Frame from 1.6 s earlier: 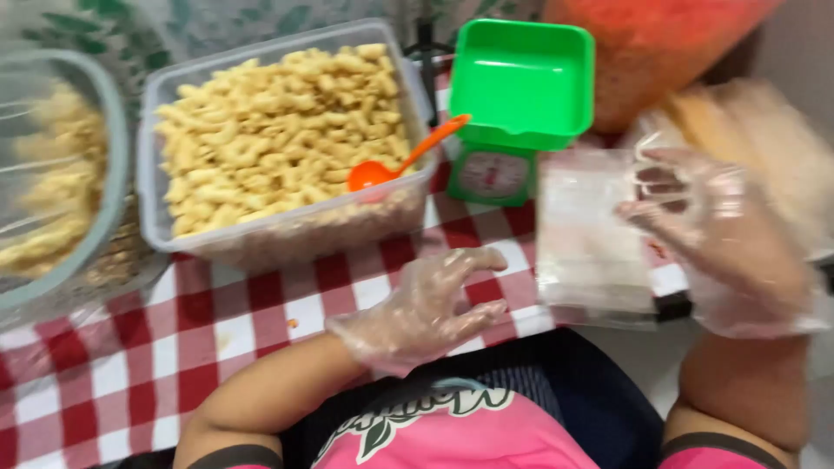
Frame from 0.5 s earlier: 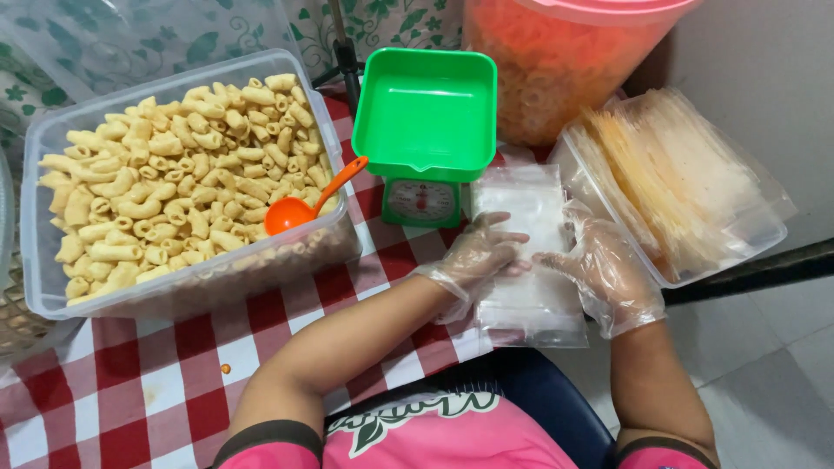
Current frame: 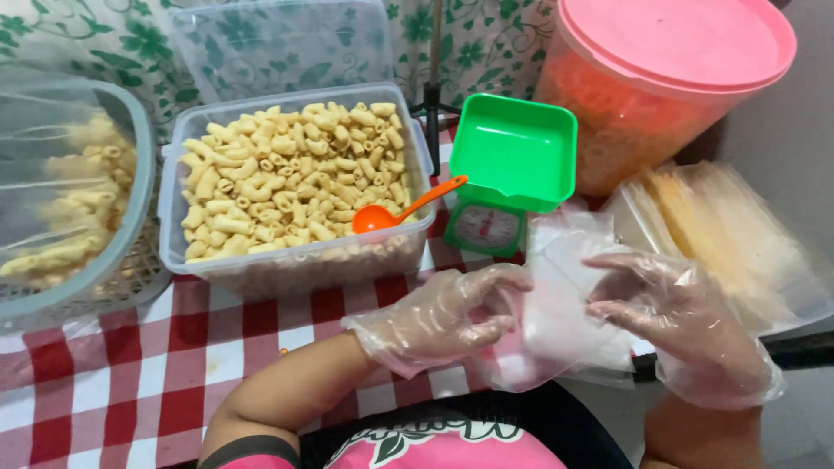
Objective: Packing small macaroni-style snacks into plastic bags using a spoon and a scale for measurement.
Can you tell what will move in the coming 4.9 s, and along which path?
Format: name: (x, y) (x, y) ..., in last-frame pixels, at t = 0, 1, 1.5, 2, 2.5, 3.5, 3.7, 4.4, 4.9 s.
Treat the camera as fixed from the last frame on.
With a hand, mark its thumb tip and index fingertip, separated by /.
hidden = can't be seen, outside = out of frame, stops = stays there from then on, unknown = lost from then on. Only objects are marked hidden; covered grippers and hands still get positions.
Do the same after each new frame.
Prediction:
clear plastic bag: (560, 302) (237, 274) (260, 237) (261, 237) (264, 237) (281, 240) (278, 241) (254, 217) (280, 214)
left hand: (510, 321)/(529, 288) (322, 334)/(238, 236) (331, 267)/(286, 204) (339, 283)/(294, 203) (337, 282)/(300, 206) (379, 285)/(322, 196) (377, 297)/(316, 198) (344, 243)/(312, 189) (306, 227)/(291, 201)
right hand: (592, 312)/(585, 264) (331, 269)/(308, 247) (349, 222)/(336, 212) (339, 223)/(332, 217) (336, 213)/(334, 199) (330, 247)/(324, 227) (324, 246)/(318, 225) (291, 225)/(293, 184) (308, 195)/(317, 155)

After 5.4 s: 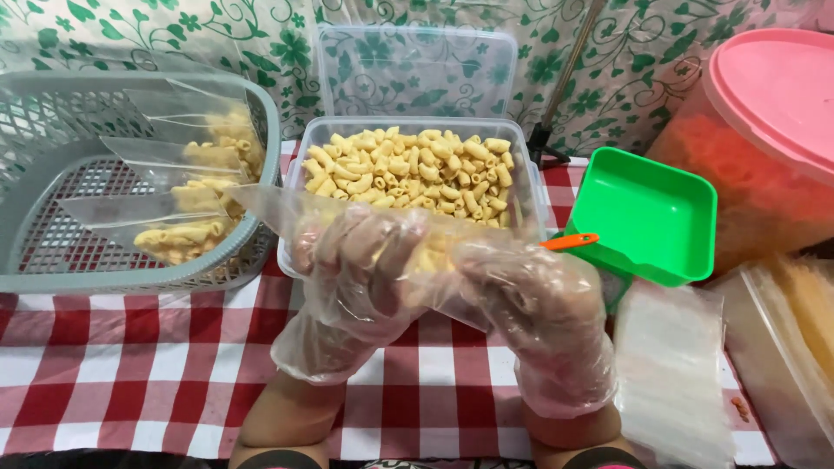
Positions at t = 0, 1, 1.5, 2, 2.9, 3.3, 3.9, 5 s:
clear plastic bag: (384, 245) (393, 230) (434, 274) (446, 282) (455, 277) (463, 265) stops
left hand: (452, 266)/(462, 237) (452, 271)/(457, 252) (445, 289)/(444, 240) (456, 295)/(435, 235) (434, 269)/(413, 214) (395, 252)/(361, 197) (381, 241)/(368, 206) (379, 239)/(363, 206)
right hand: (472, 293)/(474, 278) (470, 219)/(380, 228) (466, 307)/(437, 263) (496, 298)/(454, 251) (488, 332)/(469, 242) (492, 326)/(479, 232) (487, 317)/(480, 228) (483, 320)/(478, 228)

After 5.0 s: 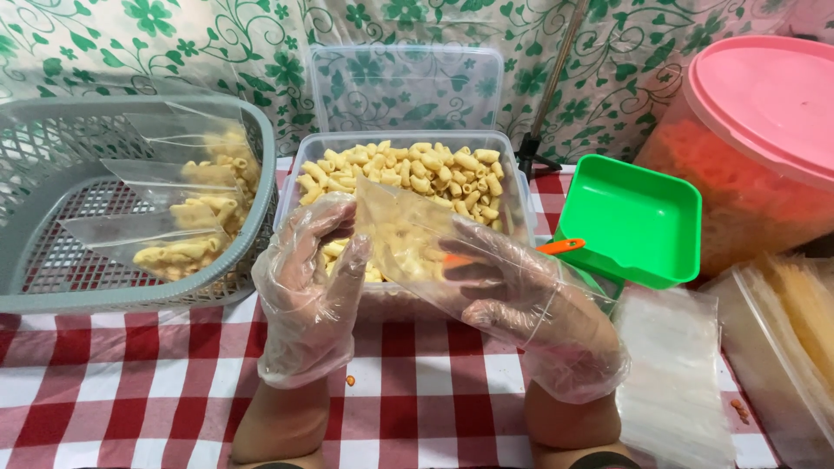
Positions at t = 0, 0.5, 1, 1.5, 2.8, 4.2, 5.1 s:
clear plastic bag: (450, 258) (450, 264) (446, 268) (446, 271) (447, 269) (456, 242) (440, 261)
left hand: (364, 237)/(349, 208) (350, 228)/(350, 224) (371, 234)/(346, 231) (368, 234)/(351, 233) (344, 234)/(330, 237) (354, 236)/(360, 235) (354, 256)/(346, 224)
right hand: (470, 315)/(462, 227) (468, 320)/(457, 233) (487, 321)/(449, 234) (464, 330)/(448, 238) (489, 323)/(457, 240) (492, 301)/(477, 211) (477, 320)/(457, 232)

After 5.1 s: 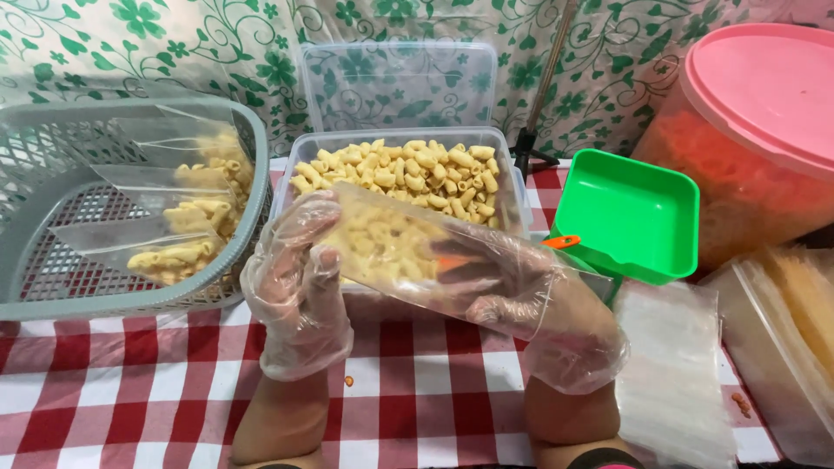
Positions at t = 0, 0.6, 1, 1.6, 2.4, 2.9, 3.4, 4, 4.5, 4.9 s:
clear plastic bag: (430, 258) (416, 263) (409, 267) (397, 222) (362, 235) (349, 260) (230, 325) (236, 320) (241, 311) (250, 303)
orange plastic spoon: (500, 255) (500, 255) (500, 255) (500, 255) (500, 255) (500, 255) (500, 255) (500, 255) (488, 268) (476, 259)
left hand: (341, 255)/(333, 223) (308, 249)/(321, 237) (298, 232)/(298, 247) (342, 297)/(202, 215) (432, 295)/(438, 259) (389, 293)/(346, 264) (319, 371)/(216, 331) (228, 420)/(172, 246) (213, 410)/(193, 228) (221, 401)/(206, 258)
right hand: (468, 317)/(448, 228) (457, 322)/(432, 235) (458, 327)/(431, 240) (470, 297)/(483, 219) (406, 308)/(412, 220) (493, 287)/(500, 316) (544, 210)/(600, 160) (524, 230)/(554, 183) (514, 262)/(523, 213) (501, 242)/(502, 209)

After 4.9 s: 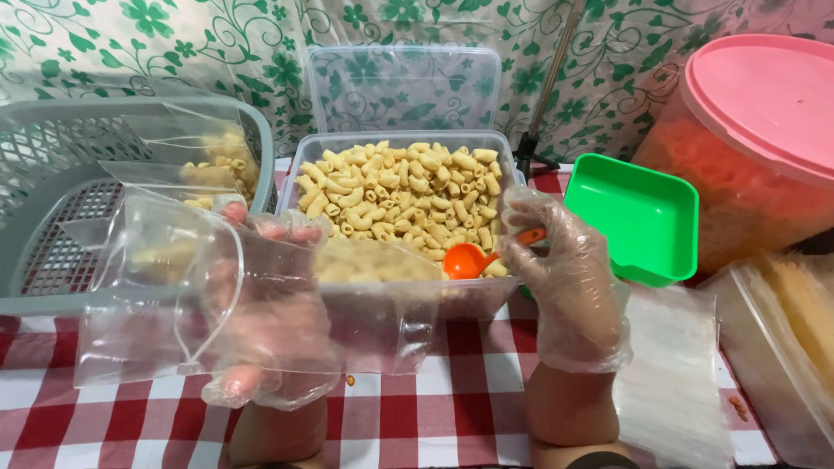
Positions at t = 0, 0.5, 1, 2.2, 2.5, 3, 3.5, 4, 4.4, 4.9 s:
clear plastic bag: (261, 300) (279, 291) (291, 285) (313, 270) (316, 265) (336, 266) (339, 266) (353, 264) (420, 280) (437, 283)
orange plastic spoon: (487, 258) (435, 245) (430, 229) (447, 216) (443, 213) (439, 210) (442, 216) (443, 219) (462, 202) (461, 206)
left hand: (231, 397)/(218, 255) (237, 259)/(239, 207) (257, 237)/(263, 201) (346, 243)/(323, 211) (335, 257)/(317, 224) (296, 294)/(287, 256) (342, 279)/(347, 221) (361, 298)/(387, 222) (425, 311)/(440, 195) (449, 303)/(473, 223)
right hand: (505, 243)/(506, 210) (439, 225)/(438, 228) (428, 206)/(432, 208) (452, 201)/(442, 202) (451, 195)/(454, 171) (443, 197)/(490, 133) (447, 197)/(451, 164) (449, 201)/(439, 191) stops

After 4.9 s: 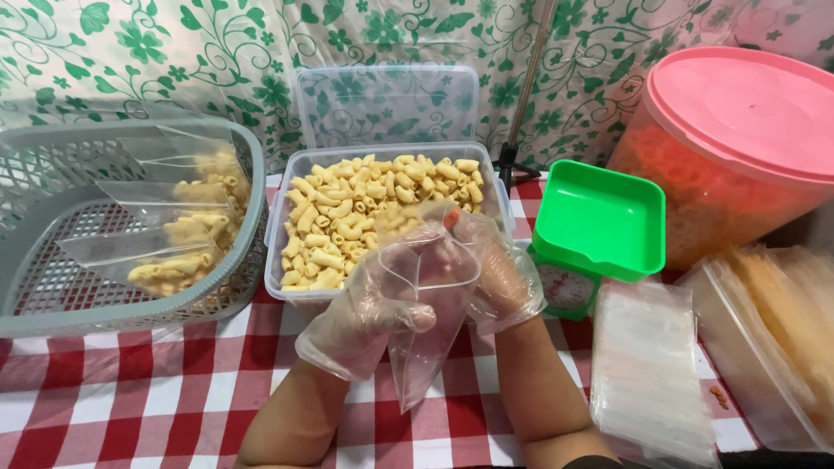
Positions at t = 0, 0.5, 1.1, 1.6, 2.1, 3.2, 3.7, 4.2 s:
clear plastic bag: (425, 302) (426, 307) (432, 313) (432, 313) (421, 317) stops
orange plastic spoon: (446, 228) (450, 228) (461, 230) (462, 232) (458, 240) stops
left hand: (437, 322)/(457, 244) (440, 321)/(461, 257) (455, 326)/(455, 236) (459, 330)/(457, 236) (435, 332)/(442, 244) (437, 336)/(441, 251) (435, 329)/(439, 256) (435, 328)/(438, 252)
right hand: (435, 221)/(430, 209) (438, 224)/(431, 208) (442, 209)/(448, 181) (448, 204)/(440, 202) (448, 208)/(442, 203) stops

